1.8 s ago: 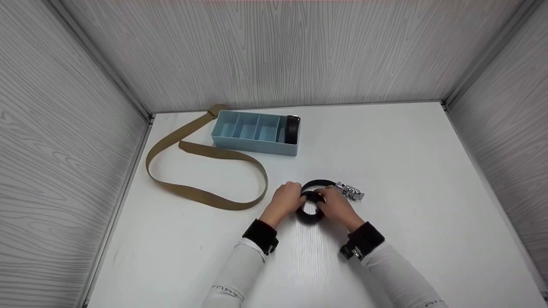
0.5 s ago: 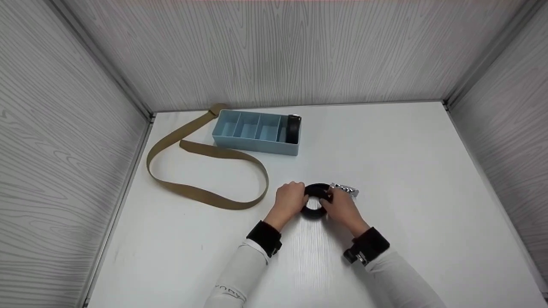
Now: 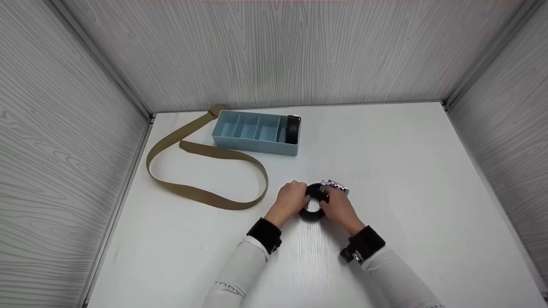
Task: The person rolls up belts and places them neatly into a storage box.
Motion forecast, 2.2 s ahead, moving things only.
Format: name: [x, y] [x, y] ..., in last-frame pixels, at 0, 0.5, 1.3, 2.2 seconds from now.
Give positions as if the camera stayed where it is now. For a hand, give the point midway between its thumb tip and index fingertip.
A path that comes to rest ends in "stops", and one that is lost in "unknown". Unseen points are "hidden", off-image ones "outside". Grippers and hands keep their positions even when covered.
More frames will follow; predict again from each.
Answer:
black belt with silver buckle: [313, 201] [314, 200] [312, 207] [319, 186]
left hand: [301, 192] [300, 192] [304, 197] [313, 178]
right hand: [319, 194] [320, 199] [320, 205] [320, 186]

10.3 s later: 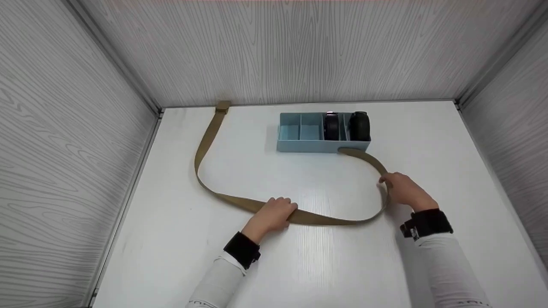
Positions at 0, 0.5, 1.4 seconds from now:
tan canvas belt: [277, 212] [282, 214] [286, 221]
left hand: [288, 213] [298, 190] [295, 182]
right hand: [379, 180] [354, 176] [339, 180]

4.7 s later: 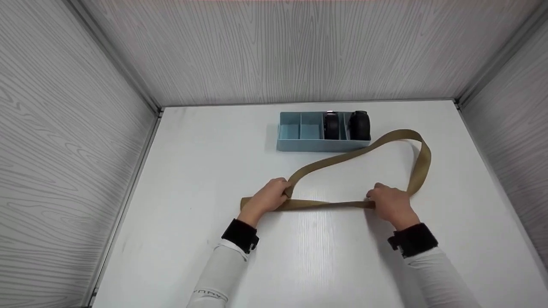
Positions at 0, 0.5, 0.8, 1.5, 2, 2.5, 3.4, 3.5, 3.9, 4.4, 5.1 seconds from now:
tan canvas belt: [424, 157] [425, 159] [424, 170] [439, 169] [440, 169] [440, 169] [438, 172] [437, 172] [437, 172] stops
left hand: [285, 190] [282, 185] [282, 183] [276, 184] [296, 185] [305, 187] [303, 190] [302, 189] [309, 187] [300, 174] [304, 177]
right hand: [371, 199] [358, 193] [349, 201] [376, 193] [336, 191] [316, 192] [322, 188] [321, 189] [317, 186] [317, 185] [310, 182]

